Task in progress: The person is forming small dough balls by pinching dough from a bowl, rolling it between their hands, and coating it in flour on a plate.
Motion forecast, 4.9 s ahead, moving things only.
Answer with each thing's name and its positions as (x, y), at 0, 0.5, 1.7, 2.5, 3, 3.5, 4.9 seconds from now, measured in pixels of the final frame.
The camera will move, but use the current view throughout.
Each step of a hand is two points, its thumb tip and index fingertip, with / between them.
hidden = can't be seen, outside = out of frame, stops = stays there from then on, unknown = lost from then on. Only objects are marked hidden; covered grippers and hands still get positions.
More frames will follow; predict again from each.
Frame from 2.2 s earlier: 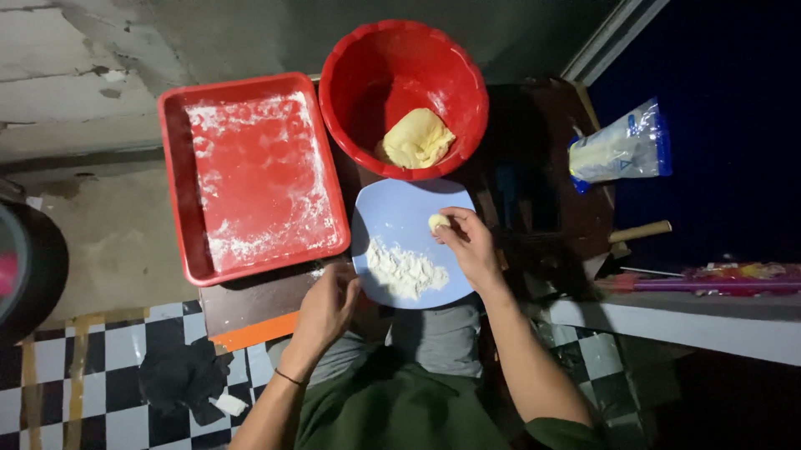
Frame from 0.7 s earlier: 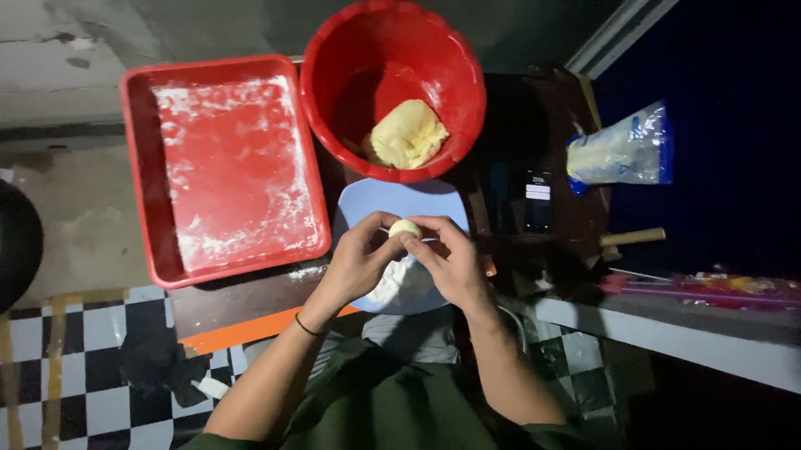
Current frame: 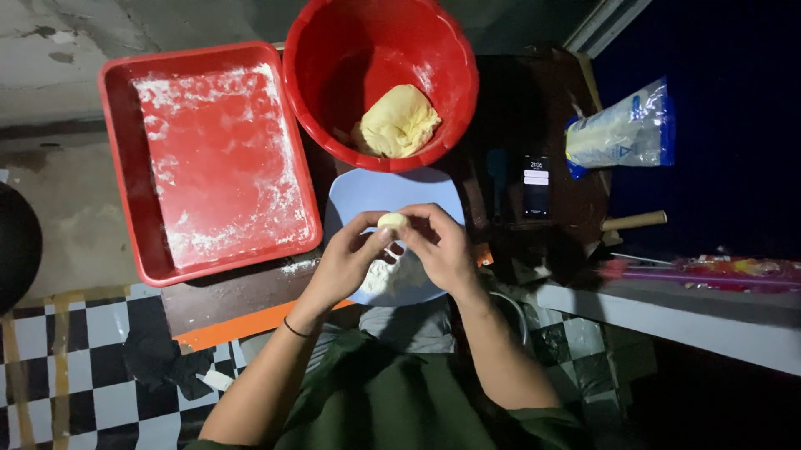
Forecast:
small pale yellow dough ball: (393, 224) (391, 238) hidden (404, 205) (401, 207) (403, 209) (405, 215)
left hand: (390, 230)/(396, 220) (392, 241)/(386, 232) (321, 215)/(368, 194) (333, 275)/(333, 282) (341, 265)/(337, 264) (340, 265)/(335, 265) (340, 264)/(334, 270)
right hand: (400, 225)/(401, 211) (391, 245)/(399, 226) (325, 271)/(319, 201) (420, 208)/(419, 184) (400, 226)/(402, 194) (401, 215)/(405, 197) (399, 222)/(403, 207)

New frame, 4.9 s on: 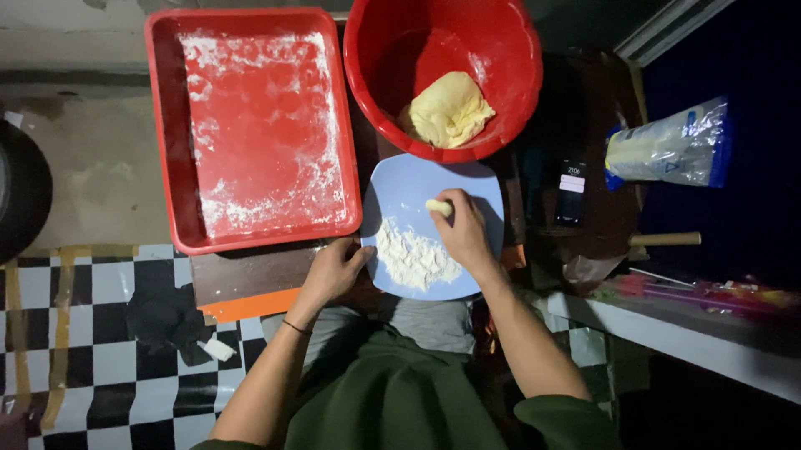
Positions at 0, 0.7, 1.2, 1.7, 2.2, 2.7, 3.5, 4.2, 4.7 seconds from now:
small pale yellow dough ball: (439, 207) (459, 199) (451, 203) (440, 205) (446, 204) (443, 206) (444, 207) (461, 200) (447, 205)
right hand: (432, 213)/(439, 199) (453, 204)/(465, 188) (444, 210)/(448, 197) (427, 212)/(438, 181) (440, 212)/(442, 196) (448, 209)/(456, 179) (439, 213)/(446, 188) (455, 204)/(463, 192) (435, 211)/(447, 187)

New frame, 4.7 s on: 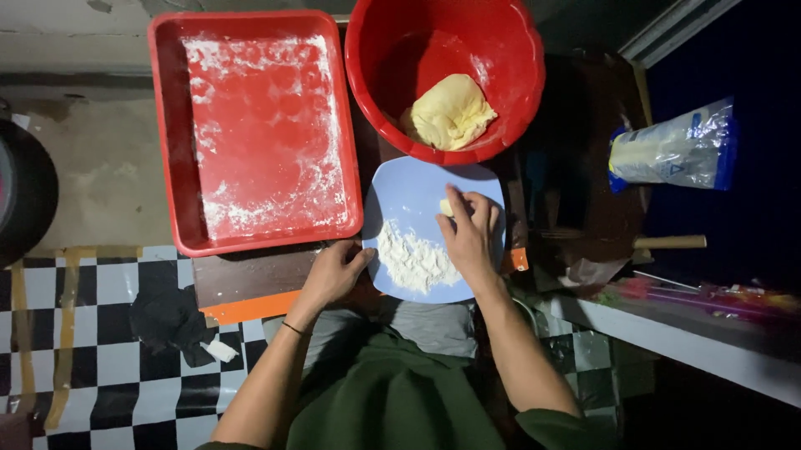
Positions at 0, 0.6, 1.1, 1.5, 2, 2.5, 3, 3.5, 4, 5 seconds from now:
right hand: (436, 214)/(448, 190) (440, 209)/(449, 182) (440, 210)/(450, 191) (430, 217)/(442, 186) (454, 203)/(461, 192) (447, 212)/(465, 186) (441, 216)/(454, 191) (439, 226)/(454, 195) (448, 221)/(465, 186) (451, 217)/(456, 207)

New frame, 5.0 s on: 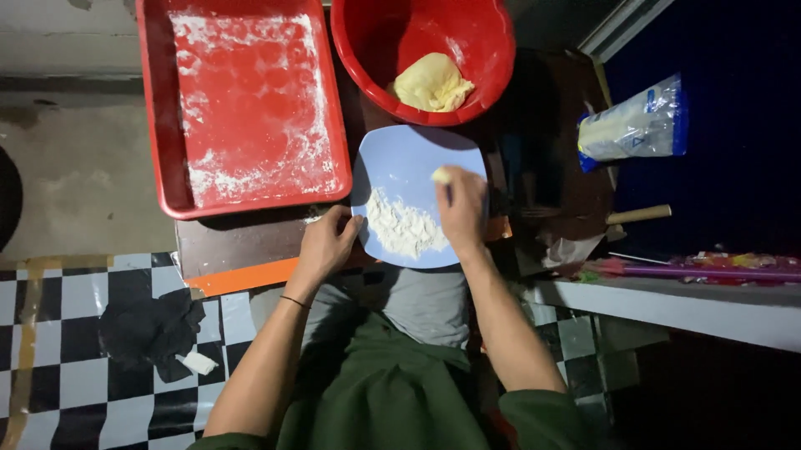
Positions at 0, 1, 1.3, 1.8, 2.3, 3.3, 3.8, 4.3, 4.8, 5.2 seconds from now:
right hand: (437, 180)/(441, 170) (439, 171)/(450, 161) (426, 182)/(434, 166) (432, 180)/(452, 146) (432, 177)/(445, 151) (443, 173)/(443, 152) (444, 173)/(452, 149) (430, 176)/(435, 160) (425, 184)/(440, 160) (428, 183)/(440, 146)

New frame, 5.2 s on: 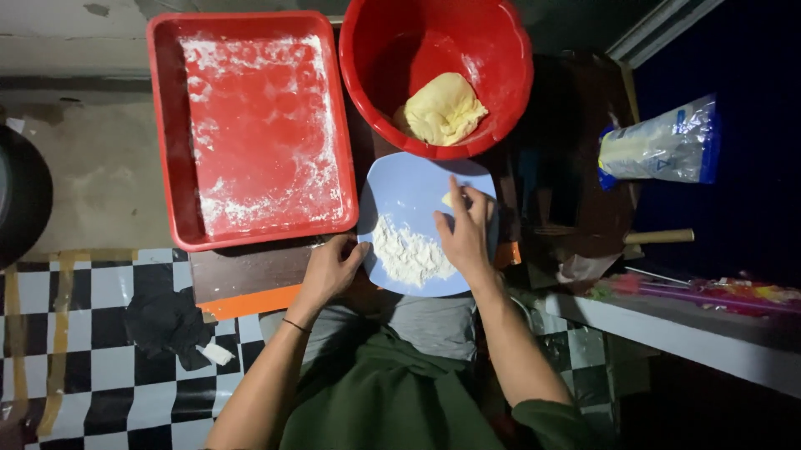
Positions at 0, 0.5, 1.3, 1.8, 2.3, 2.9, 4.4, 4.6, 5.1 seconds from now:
right hand: (436, 214)/(450, 179) (437, 207)/(447, 193) (432, 211)/(438, 187) (437, 210)/(457, 181) (441, 206)/(450, 184) (436, 211)/(455, 183) (437, 202)/(437, 194) (437, 206)/(451, 177) (435, 214)/(428, 194)

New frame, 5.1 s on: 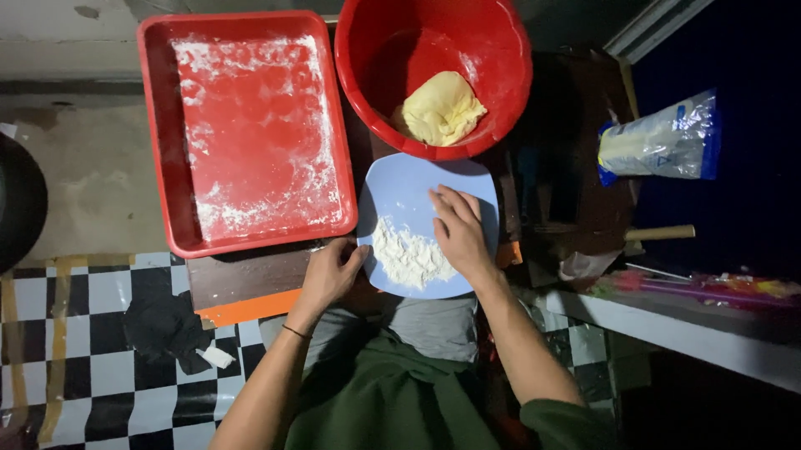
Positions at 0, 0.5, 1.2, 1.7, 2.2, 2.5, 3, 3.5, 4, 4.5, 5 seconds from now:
small pale yellow dough ball: (451, 199) (460, 196) (441, 205) (444, 202) (443, 206) (449, 202) (446, 204) (441, 209) stops
right hand: (434, 215)/(427, 194) (453, 201)/(461, 184) (435, 210)/(437, 185) (437, 208)/(442, 187) (438, 209)/(439, 194) (442, 208)/(456, 188) (440, 206)/(447, 195) (435, 210)/(438, 200) (433, 208)/(435, 193) (432, 211)/(434, 196) (437, 212)/(442, 186)

